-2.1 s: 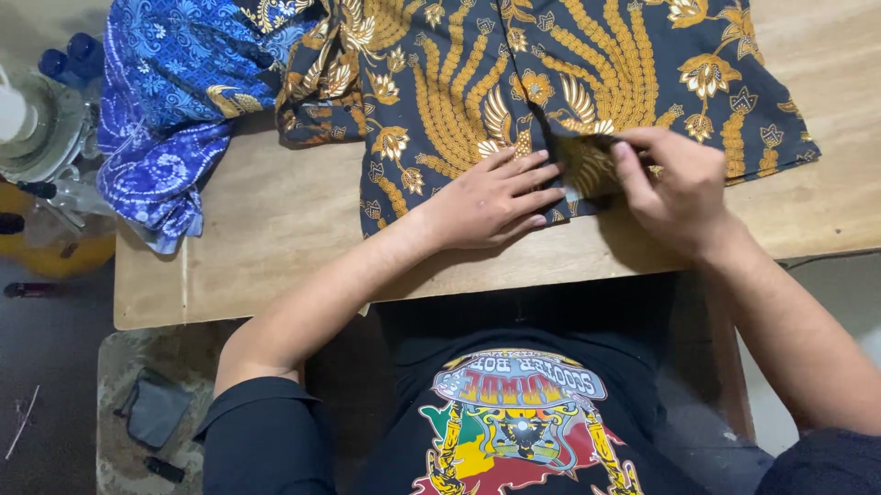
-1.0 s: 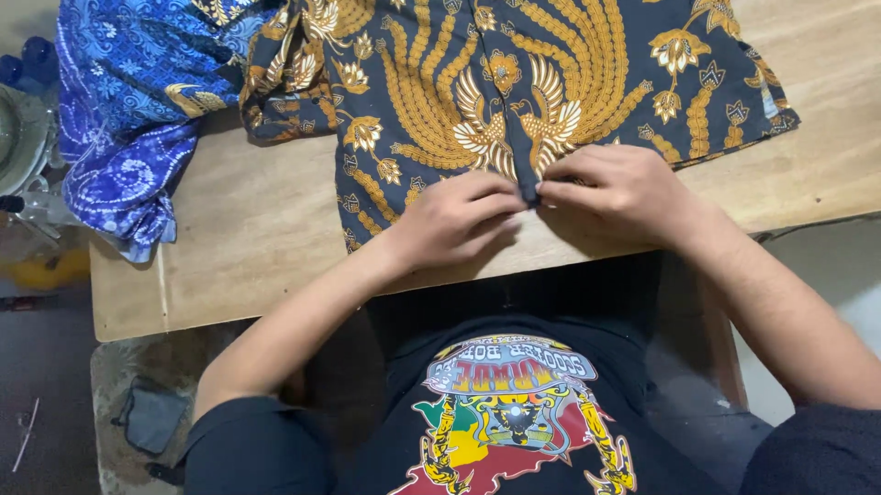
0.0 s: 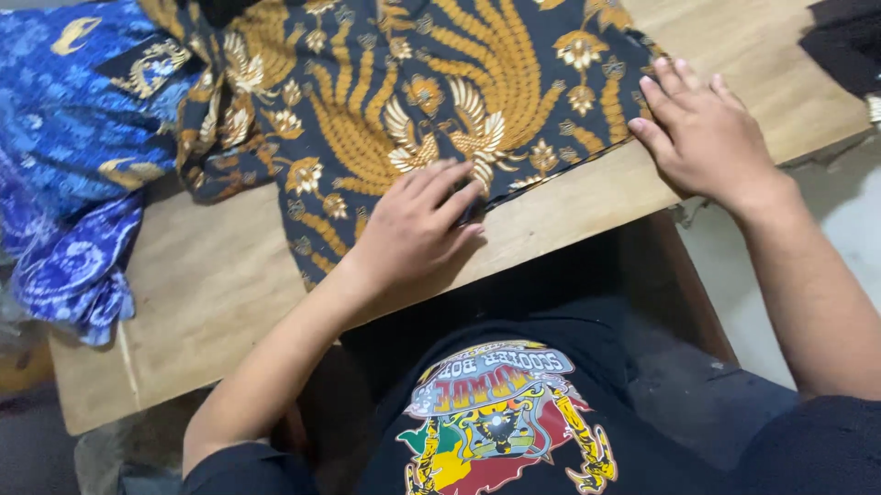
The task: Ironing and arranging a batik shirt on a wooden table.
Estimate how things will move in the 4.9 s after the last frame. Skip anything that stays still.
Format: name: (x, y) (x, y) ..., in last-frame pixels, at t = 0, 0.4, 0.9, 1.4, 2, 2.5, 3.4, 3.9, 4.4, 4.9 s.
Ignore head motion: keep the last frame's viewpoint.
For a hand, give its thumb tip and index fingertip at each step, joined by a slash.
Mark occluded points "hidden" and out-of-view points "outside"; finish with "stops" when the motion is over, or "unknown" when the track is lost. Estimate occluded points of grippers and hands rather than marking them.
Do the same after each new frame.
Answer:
black clothes iron: (851, 48) (851, 48) (799, 53) (755, 57) (511, 100) (504, 109) (578, 69) (517, 85) (588, 118) (523, 89)
left hand: (482, 228)/(477, 181) (492, 211)/(493, 185) (448, 134)/(453, 103) (457, 168)/(466, 135) (443, 108)/(425, 70) (452, 122)/(432, 78) (464, 144)/(478, 109) (463, 130)/(469, 86) (450, 148)/(453, 106) (450, 156)/(453, 123)
right hand: (638, 122)/(649, 77) (763, 80)/(761, 55) unknown

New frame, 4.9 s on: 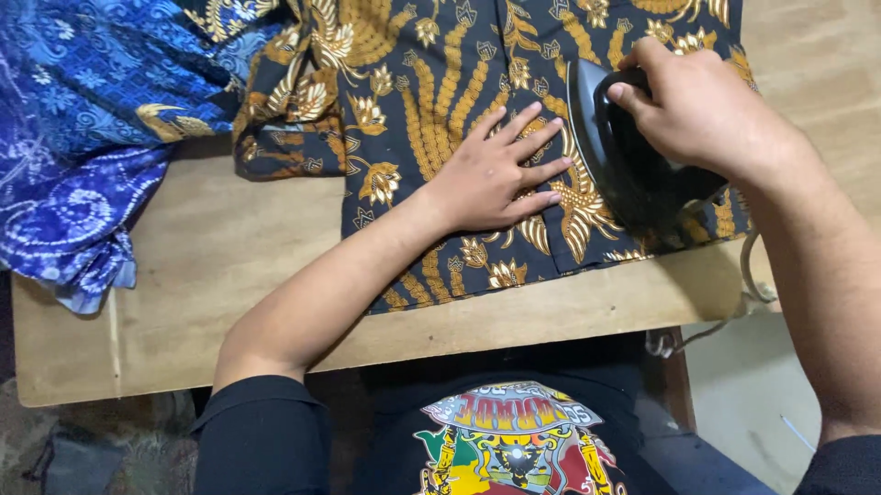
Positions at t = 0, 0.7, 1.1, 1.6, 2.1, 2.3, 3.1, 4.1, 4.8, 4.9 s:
black clothes iron: (647, 148) (649, 200) (638, 157) (638, 178) (636, 182) (628, 161) (658, 197) (661, 188) (662, 178) (661, 176)
left hand: (558, 200)/(566, 161) (556, 175)/(558, 153) (557, 176)/(561, 155) (555, 172)/(556, 157) (557, 170)/(556, 155) (554, 169)/(553, 157) (555, 167)/(558, 152) (569, 218)/(590, 189) stops
right hand: (625, 92)/(638, 67) (629, 161)/(639, 140) (618, 98)/(631, 62) (619, 116)/(624, 104) (620, 124)/(632, 111) (615, 91)/(631, 88) (646, 141)/(659, 130) (646, 121)/(664, 106) (654, 117)/(663, 104) (653, 113)/(663, 99)

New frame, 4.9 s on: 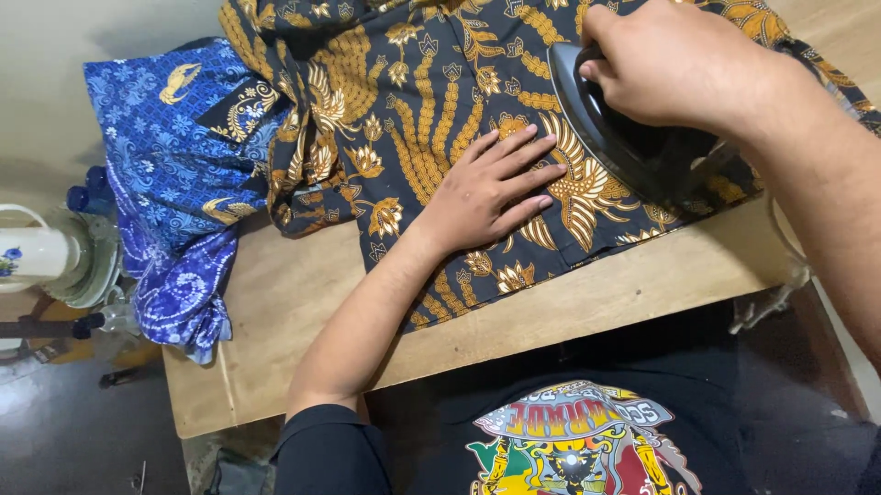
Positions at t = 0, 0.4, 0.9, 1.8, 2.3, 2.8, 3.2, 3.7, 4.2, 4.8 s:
black clothes iron: (636, 124) (651, 143) (669, 165) (650, 153) (676, 108) (701, 64) (726, 111) (712, 103) (687, 74) (694, 74)
left hand: (550, 201)/(564, 166) (550, 206)/(560, 168) (552, 205)/(563, 167) (584, 136)/(565, 130) (660, 135)/(630, 29) (671, 158)/(626, 25) (665, 169)/(629, 35) (663, 172)/(631, 46) (659, 167)/(622, 41) (660, 164)/(628, 43)
right hand: (596, 64)/(606, 44) (608, 82)/(620, 59) (638, 117)/(656, 93) (610, 103)/(626, 71) unknown

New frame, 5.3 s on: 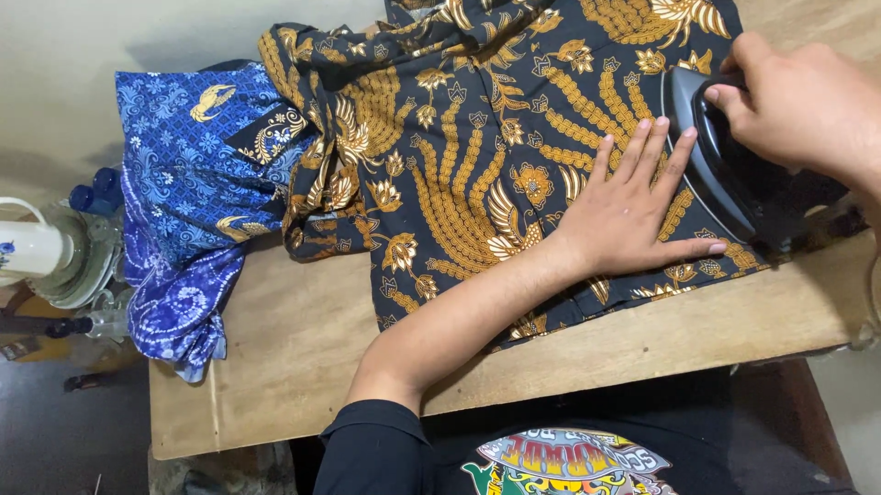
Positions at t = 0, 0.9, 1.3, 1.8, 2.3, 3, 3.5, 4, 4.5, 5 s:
black clothes iron: (746, 158) (757, 183) (775, 224) (740, 177) (749, 178) (740, 242) (691, 237) (719, 232) (697, 246) (723, 236)
left hand: (713, 246)/(687, 133) (725, 253)/(699, 127) (719, 248)/(705, 123) (719, 243)/(685, 120) (722, 222)/(676, 114) (571, 314)/(591, 279) (574, 282)/(584, 264) (570, 287)/(575, 270) (572, 274)/(569, 264) (569, 275)/(563, 264)
right hand: (728, 89)/(749, 67) (731, 112)/(750, 103) (736, 152)/(753, 142) (718, 109)/(737, 89) (724, 97)/(743, 87) (698, 215)/(687, 201) (677, 249)/(643, 214) (704, 241)/(693, 186) (654, 267)/(699, 233) (674, 243)/(734, 216)

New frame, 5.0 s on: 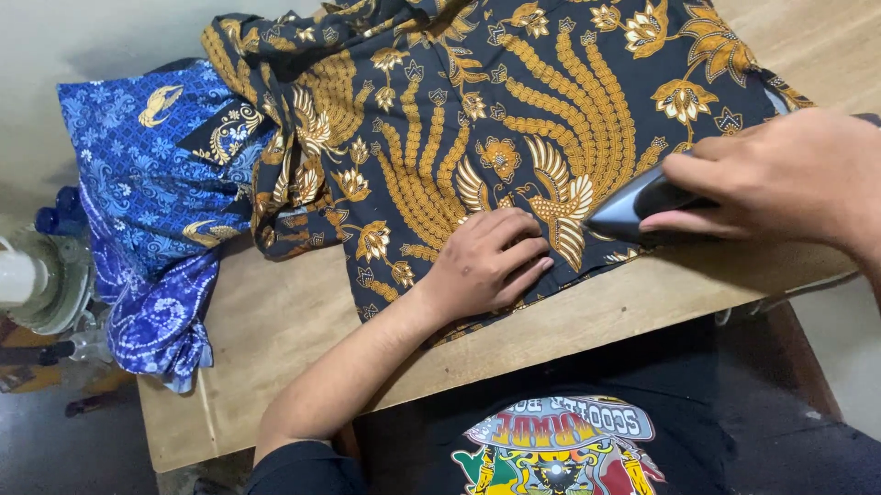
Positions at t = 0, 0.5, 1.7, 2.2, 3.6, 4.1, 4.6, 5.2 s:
black clothes iron: (702, 199) (668, 226) (672, 214) (675, 216) (680, 209) (664, 225) stops
left hand: (547, 255)/(541, 245) (555, 257)/(546, 245) (561, 282)/(548, 265) (547, 275)/(552, 265) (558, 283)/(544, 266) (553, 282)/(543, 267) (552, 285)/(544, 266) (557, 292)/(556, 255)
right hand: (652, 211)/(712, 177) (624, 232)/(661, 200) (638, 241)/(680, 204) (643, 240)/(691, 208) (639, 225)/(694, 189) (625, 259)/(670, 220) stops

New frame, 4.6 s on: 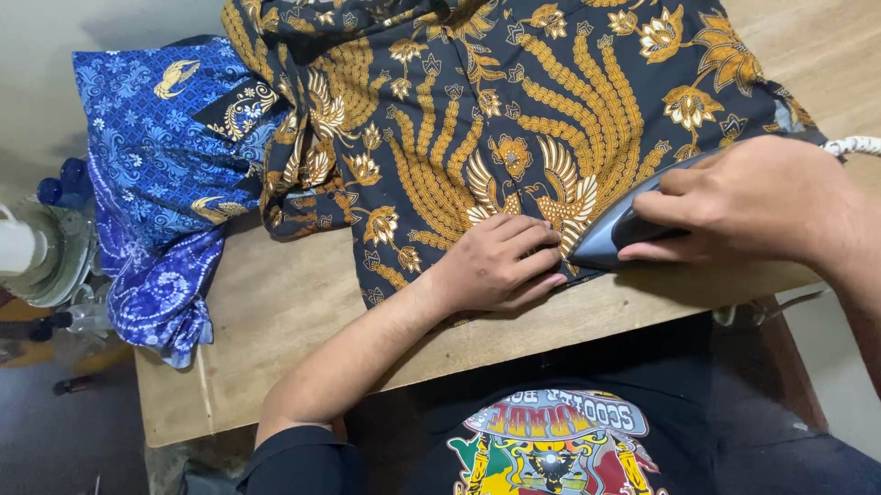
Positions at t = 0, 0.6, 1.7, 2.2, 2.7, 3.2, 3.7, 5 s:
black clothes iron: (674, 216) (678, 215) (672, 226) (676, 218) (694, 206) (674, 230) (703, 209) (688, 227)
left hand: (562, 273)/(555, 254) (567, 280)/(567, 243) (565, 290)/(570, 242) (563, 289)/(571, 244) (564, 296)/(574, 241) (568, 300)/(576, 245) stops
right hand: (634, 247)/(682, 210) (637, 251)/(687, 211) (633, 259)/(676, 220) (641, 247)/(685, 214) (660, 231)/(703, 195) (627, 266)/(677, 236) (666, 231)/(715, 197) (647, 262)/(692, 224)

